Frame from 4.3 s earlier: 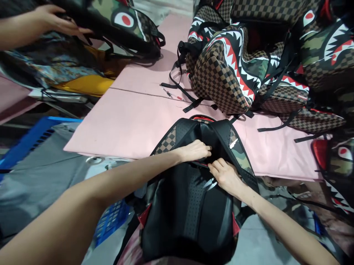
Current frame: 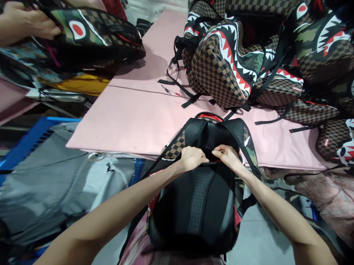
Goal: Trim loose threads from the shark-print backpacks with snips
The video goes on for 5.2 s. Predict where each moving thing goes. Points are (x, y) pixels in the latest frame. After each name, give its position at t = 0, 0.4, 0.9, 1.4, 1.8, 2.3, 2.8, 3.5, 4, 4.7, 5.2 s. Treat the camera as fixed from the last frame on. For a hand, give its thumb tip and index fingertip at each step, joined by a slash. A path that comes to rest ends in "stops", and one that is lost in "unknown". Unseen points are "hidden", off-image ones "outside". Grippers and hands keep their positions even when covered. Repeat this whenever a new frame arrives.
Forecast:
shark-print checkered backpack with black back panel: (198, 185) (197, 187) (198, 185) (197, 186) (195, 188) (200, 167) (206, 159) (211, 174) (203, 177) (199, 160) (196, 154)
small thread snips: hidden hidden hidden hidden (236, 184) (266, 131) (258, 138) (263, 159) (265, 159) (267, 159) hidden
left hand: (208, 160)/(205, 161) (205, 158)/(204, 159) (198, 151)/(198, 153) (197, 148)/(199, 150) (187, 166)/(196, 163) (232, 97)/(233, 100) (245, 107)/(231, 106) (204, 143)/(205, 122) (154, 124)/(161, 124) (160, 112)/(161, 107) (186, 107)/(186, 111)
right hand: (213, 152)/(214, 152) (214, 153)/(214, 153) (209, 159)/(211, 159) (211, 152)/(211, 151) (236, 179)/(241, 165) (254, 132)/(250, 133) (253, 136)/(244, 141) (252, 154)/(247, 153) (251, 155)/(245, 154) (258, 155)/(262, 151) (194, 112)/(198, 110)

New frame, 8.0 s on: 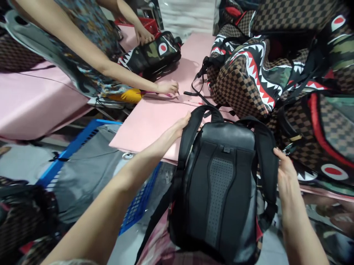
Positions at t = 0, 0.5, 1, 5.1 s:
shark-print checkered backpack with black back panel: hidden (218, 182) (218, 180) outside

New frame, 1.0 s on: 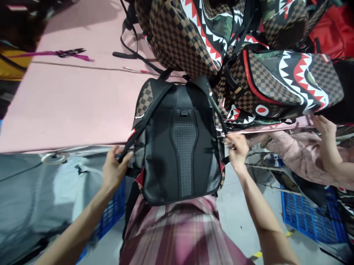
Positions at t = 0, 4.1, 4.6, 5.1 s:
shark-print checkered backpack with black back panel: (181, 141) (189, 171) (171, 141) (175, 144)
small thread snips: (230, 146) hidden hidden (224, 176)
right hand: (228, 139)/(224, 133) (142, 222)/(110, 204) (234, 150)/(230, 147) (218, 172)/(213, 168)

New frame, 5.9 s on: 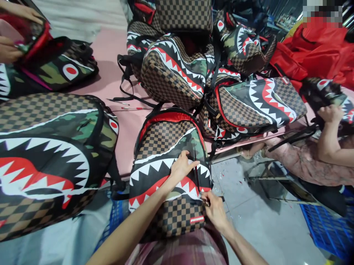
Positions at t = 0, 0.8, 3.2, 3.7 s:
shark-print checkered backpack with black back panel: (169, 173) (164, 171) (160, 167) (147, 149)
left hand: (197, 161)/(189, 153) (179, 166)/(178, 162) (141, 213)/(148, 212) (155, 109)/(165, 114)
right hand: (207, 200)/(201, 198) (205, 144)/(201, 141) (210, 144)/(208, 149) (153, 120)/(153, 125)

